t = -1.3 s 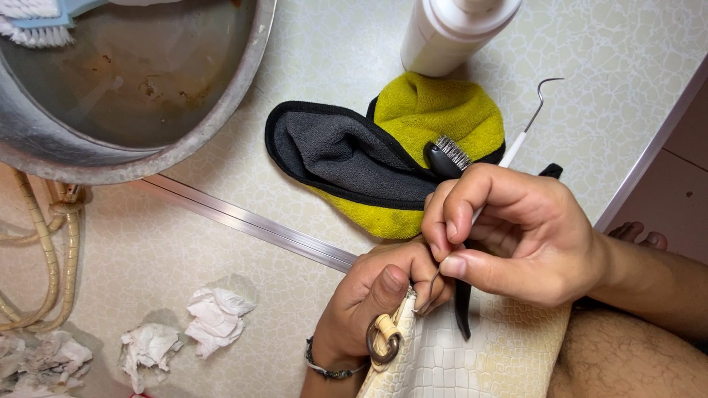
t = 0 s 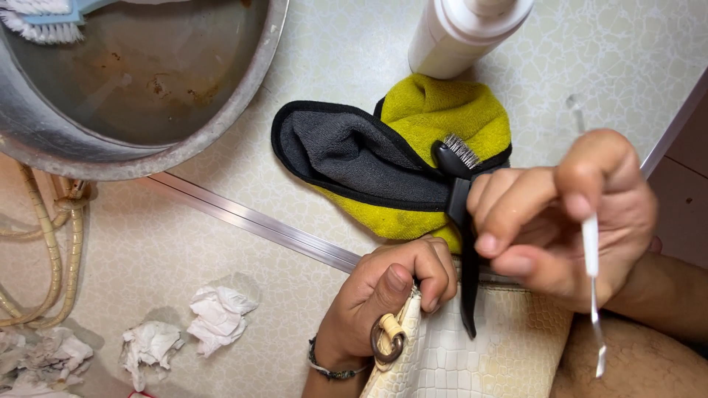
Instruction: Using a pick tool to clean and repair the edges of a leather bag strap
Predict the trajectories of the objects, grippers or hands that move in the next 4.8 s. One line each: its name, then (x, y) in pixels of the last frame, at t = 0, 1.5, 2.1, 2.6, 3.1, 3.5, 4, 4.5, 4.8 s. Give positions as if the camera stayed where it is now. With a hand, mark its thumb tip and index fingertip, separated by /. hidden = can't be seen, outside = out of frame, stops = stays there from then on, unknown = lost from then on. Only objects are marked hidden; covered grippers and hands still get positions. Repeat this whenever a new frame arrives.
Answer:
white-handled double-ended metal pick: (589, 232) (549, 214) (547, 215) (545, 215) (545, 215) (545, 216) (548, 215) (549, 218) (553, 218)
right hand: (504, 259)/(576, 216) (471, 278)/(499, 261) (470, 280)/(491, 265) (469, 281)/(489, 263) (468, 280)/(488, 262) (471, 281)/(488, 265) (472, 280)/(493, 263) (471, 281)/(495, 264) (476, 283)/(498, 268)

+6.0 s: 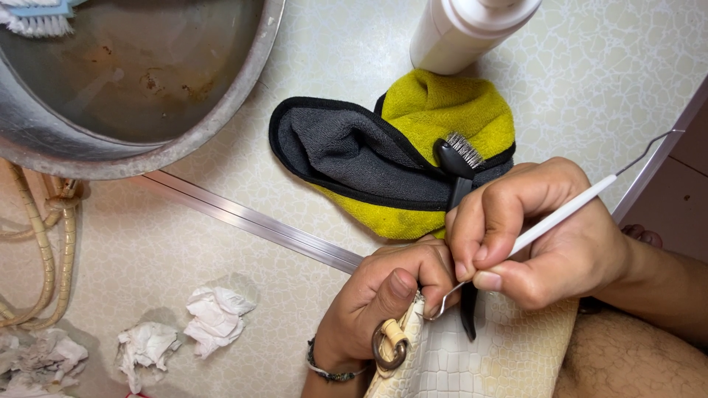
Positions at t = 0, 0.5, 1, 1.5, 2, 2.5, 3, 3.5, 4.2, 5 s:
white-handled double-ended metal pick: (556, 218) (566, 214) (555, 214) (555, 214) (557, 215) (557, 214) (558, 215) (556, 215) (579, 211) (543, 295)
cream crocodile-pattern leather bag: (471, 352) (470, 351) (468, 350) (469, 349) (469, 351) (469, 350) (469, 350) (469, 351) (468, 350) (457, 348)
left hand: (406, 276)/(432, 313) (406, 274)/(429, 311) (403, 273)/(426, 309) (405, 273)/(428, 309) (407, 276)/(429, 312) (404, 273)/(427, 311) (404, 273)/(427, 311) (404, 273)/(427, 311) (407, 268)/(428, 311) (396, 262)/(429, 299)
right hand: (478, 282)/(500, 266) (482, 281)/(507, 261) (474, 276)/(496, 259) (474, 277)/(496, 260) (475, 278)/(500, 261) (475, 278)/(500, 260) (476, 277)/(497, 260) (476, 276)/(497, 259) (512, 282)/(516, 261) (527, 327)/(467, 297)

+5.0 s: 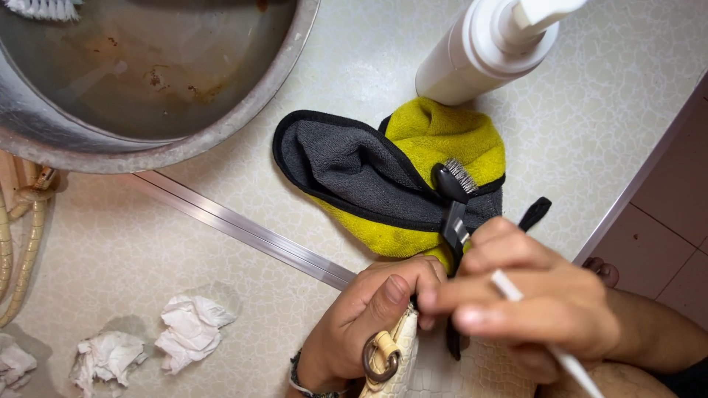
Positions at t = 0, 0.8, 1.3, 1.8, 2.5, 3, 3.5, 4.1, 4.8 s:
white-handled double-ended metal pick: (537, 321) (552, 259) stops
right hand: (522, 350)/(464, 320) (481, 315)/(486, 313) (458, 314)/(491, 301) (458, 313)/(492, 306) (450, 313)/(488, 304) (449, 311)/(490, 300) (452, 311)/(492, 299) (452, 311)/(489, 300) (457, 315)/(495, 303)

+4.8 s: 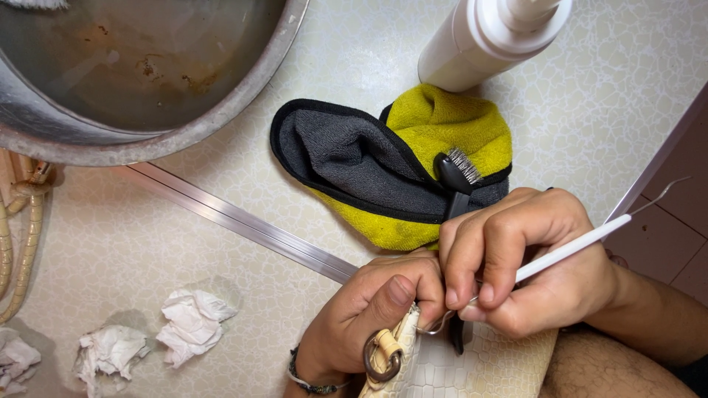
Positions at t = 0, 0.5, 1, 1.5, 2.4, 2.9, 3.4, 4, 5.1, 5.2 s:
white-handled double-ended metal pick: (560, 254) (563, 255) (565, 257) (567, 258) (565, 260) (563, 259) (565, 259) (567, 259) (575, 246) (567, 252)
right hand: (458, 313)/(498, 301) (456, 314)/(499, 301) (459, 314)/(499, 306) (460, 314)/(501, 305) (460, 318)/(500, 307) (458, 317)/(502, 307) (461, 316)/(500, 304) (463, 315)/(502, 304) (473, 314)/(499, 299) (465, 315)/(495, 301)

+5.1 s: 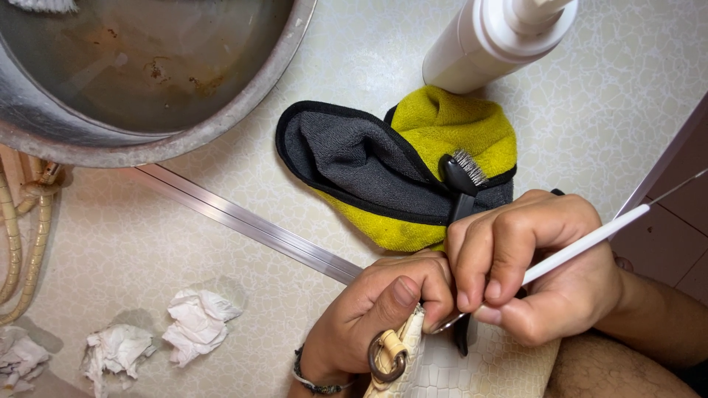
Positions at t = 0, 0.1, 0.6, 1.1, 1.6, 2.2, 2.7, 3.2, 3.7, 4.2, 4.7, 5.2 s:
white-handled double-ended metal pick: (576, 247) (568, 252) (564, 251) (560, 249) (562, 249) (564, 251) (565, 251) (584, 218) (582, 243) (547, 250) (555, 235) (552, 242)
left hand: (414, 282)/(431, 329) (416, 280)/(432, 326) (413, 279)/(430, 325) (412, 276)/(429, 323) (414, 281)/(430, 326) (416, 281)/(432, 327) (416, 280)/(432, 326) (418, 283)/(431, 329) (413, 281)/(431, 329) (412, 281)/(429, 328) (411, 278)/(425, 309) (408, 281)/(427, 314)
right hand: (475, 314)/(501, 299) (466, 315)/(497, 301) (462, 310)/(492, 297) (461, 311)/(484, 293) (467, 313)/(494, 300) (476, 311)/(489, 307) (470, 313)/(489, 312) (527, 278)/(513, 269) (536, 271)/(520, 296) (512, 288)/(508, 295) (497, 286)/(520, 268) (492, 293)/(513, 277)

